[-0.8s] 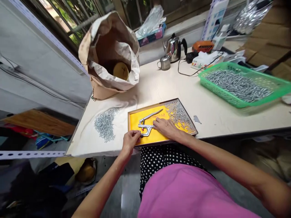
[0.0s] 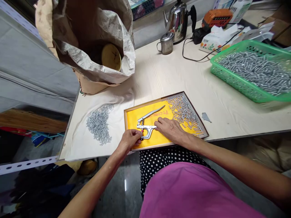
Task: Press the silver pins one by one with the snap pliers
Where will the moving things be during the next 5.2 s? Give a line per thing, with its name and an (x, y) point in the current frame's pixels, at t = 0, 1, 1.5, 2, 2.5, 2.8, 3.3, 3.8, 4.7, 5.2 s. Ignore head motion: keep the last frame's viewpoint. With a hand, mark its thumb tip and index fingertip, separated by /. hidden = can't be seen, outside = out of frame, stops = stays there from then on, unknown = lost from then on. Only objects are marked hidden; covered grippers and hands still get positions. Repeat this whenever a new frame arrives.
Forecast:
silver snap pliers: (148, 128) (149, 129) (149, 129) (151, 131) (150, 132) (150, 132) (151, 133) (152, 135) (152, 135) (152, 131)
left hand: (145, 133)/(141, 137) (145, 134)/(142, 136) (146, 135)/(142, 136) (147, 136)/(143, 137) (148, 138)/(144, 139) (147, 140)/(144, 141) (145, 140)/(145, 142) (148, 141)/(143, 147) (144, 137)/(142, 136) (153, 134)/(152, 122)
right hand: (155, 129)/(156, 127) (159, 129)/(156, 129) (160, 129)/(155, 129) (158, 128)/(156, 128) (154, 113)/(153, 115) (155, 124)/(153, 111) (161, 134)/(154, 116) (159, 132)/(155, 115) (162, 135)/(154, 123) (156, 129)/(150, 119)

